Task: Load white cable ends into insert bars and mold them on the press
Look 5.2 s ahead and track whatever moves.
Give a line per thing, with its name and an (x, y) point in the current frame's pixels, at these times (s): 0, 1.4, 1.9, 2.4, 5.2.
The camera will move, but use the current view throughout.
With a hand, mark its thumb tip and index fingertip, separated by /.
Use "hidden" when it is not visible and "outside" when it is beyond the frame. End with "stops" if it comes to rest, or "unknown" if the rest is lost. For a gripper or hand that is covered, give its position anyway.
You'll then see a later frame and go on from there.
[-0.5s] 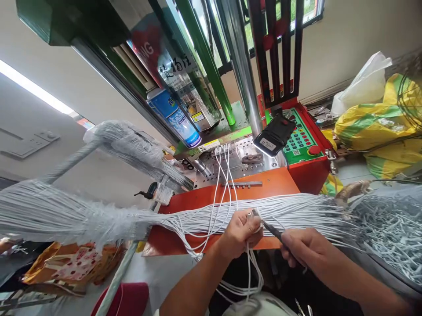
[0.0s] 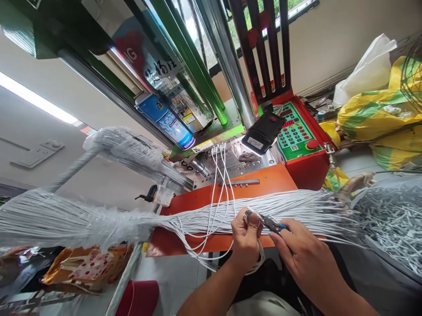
blue-handled cutting pliers: (273, 226) (269, 229) hidden hidden (272, 175)
small bunch of white cables: (254, 237) (245, 236) (214, 245) (244, 242) hidden
left hand: (255, 213)/(256, 228) (255, 220)/(252, 232) (219, 226)/(223, 240) (253, 227)/(259, 235) (216, 154)/(221, 159)

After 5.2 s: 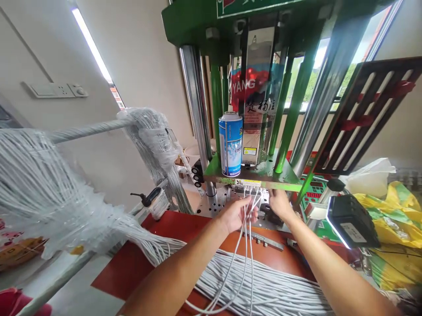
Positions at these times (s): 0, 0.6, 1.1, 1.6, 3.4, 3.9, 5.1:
small bunch of white cables: (249, 209) (266, 281) (285, 305) outside outside outside outside
metal insert bar: hidden (272, 223) (277, 232) stops
left hand: (253, 195)/(255, 202) (267, 277)/(276, 300) (276, 306)/outside (264, 301)/(278, 302) outside outside outside
right hand: (262, 185)/(265, 181) (290, 227)/(292, 235) (324, 260)/(309, 267) outside outside outside outside

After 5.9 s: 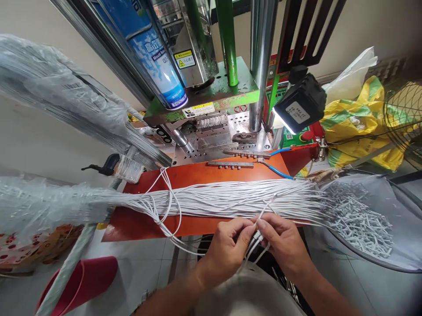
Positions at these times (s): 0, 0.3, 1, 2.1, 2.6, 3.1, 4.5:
blue-handled cutting pliers: (270, 161) (270, 161) (270, 161) (267, 157) (268, 162) (230, 156) (223, 161)
small bunch of white cables: (256, 235) (254, 242) (266, 233) (207, 177) (206, 175) (205, 172) (200, 172)
left hand: (253, 228)/(257, 235) (251, 239)/(256, 247) (250, 246)/(252, 225) (213, 159)/(218, 165) unknown
right hand: (259, 220)/(254, 222) (255, 227)/(253, 237) (274, 226)/(272, 226) (259, 164)/(264, 160) (268, 174)/(273, 163) (233, 161)/(243, 171) (224, 167)/(233, 173)

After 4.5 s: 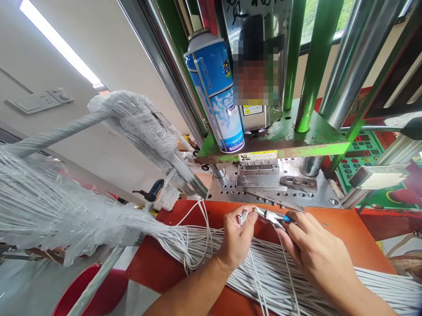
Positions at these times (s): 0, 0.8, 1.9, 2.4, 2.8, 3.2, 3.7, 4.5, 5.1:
blue-handled cutting pliers: (277, 219) (279, 221) (275, 220) (277, 224) (276, 227) (281, 240) (281, 225) (285, 227) (286, 226)
small bunch of white cables: (247, 228) (244, 228) (245, 229) (247, 231) (245, 231) (248, 230) (246, 230) (255, 234) (249, 233)
left hand: (257, 211)/(263, 219) (250, 207)/(255, 217) (253, 210)/(258, 211) (256, 211)/(261, 210) (259, 212)/(262, 213) (261, 210)/(267, 215) (257, 215)/(260, 211) (261, 225)/(265, 213) (258, 217)/(260, 211)
right hand: (281, 230)/(292, 239) (279, 234)/(291, 246) (279, 231)/(290, 240) (280, 233)/(291, 242) (277, 237)/(290, 252) (282, 234)/(290, 267) (283, 237)/(294, 245) (287, 235)/(297, 246) (288, 237)/(298, 245)

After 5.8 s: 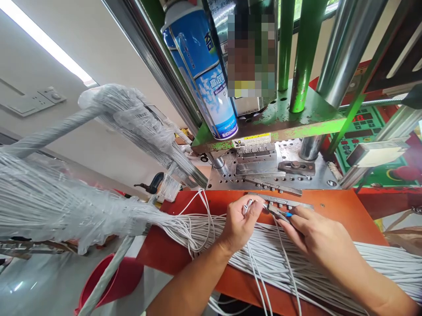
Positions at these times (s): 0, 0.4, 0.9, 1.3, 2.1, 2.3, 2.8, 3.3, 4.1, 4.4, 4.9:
blue-handled cutting pliers: (281, 214) (280, 223) (276, 209) (276, 209) (281, 209) (278, 208) (278, 209) (278, 209) (280, 218) (283, 210) (281, 210)
left hand: (262, 204)/(265, 206) (263, 202)/(264, 212) (253, 194)/(258, 200) (256, 196)/(262, 203) (258, 197)/(260, 207) (258, 198)/(260, 209) (257, 198)/(260, 212) (258, 198)/(259, 212) (261, 201)/(261, 209) (259, 200)/(260, 208) (262, 202)/(262, 211)
right hand: (281, 223)/(296, 235) (284, 223)/(301, 254) (277, 220)/(291, 229) (278, 218)/(291, 228) (280, 222)/(293, 232) (281, 219)/(294, 227) (279, 216)/(294, 227) (278, 220)/(295, 231) (284, 224)/(308, 244) (285, 222)/(301, 230) (283, 222)/(301, 232)

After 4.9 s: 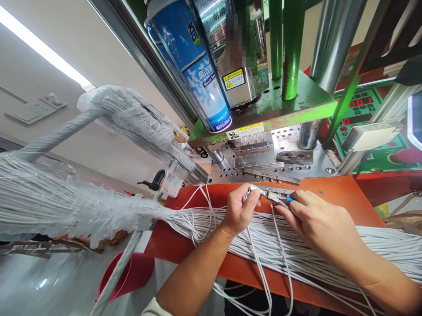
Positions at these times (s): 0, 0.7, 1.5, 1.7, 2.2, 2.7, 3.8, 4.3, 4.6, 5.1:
blue-handled cutting pliers: (278, 198) (278, 198) (277, 203) (278, 195) (276, 196) (280, 200) hidden hidden outside (354, 265)
small bunch of white cables: (250, 203) (250, 201) (250, 200) (252, 199) (252, 199) (256, 199) (306, 272) (333, 287) (352, 308) (311, 273)
left hand: (259, 191)/(260, 200) (258, 190)/(260, 198) (259, 188)/(259, 195) (259, 184)/(259, 196) (258, 185)/(260, 197) (265, 184)/(267, 191) (328, 256)/(333, 269) (370, 288)/(360, 293) outside (319, 245)/(322, 262)
right hand: (280, 209)/(299, 218) (278, 207)/(297, 218) (278, 209)/(297, 229) (277, 206)/(294, 216) (276, 205)/(290, 215) (283, 204)/(297, 222) unknown

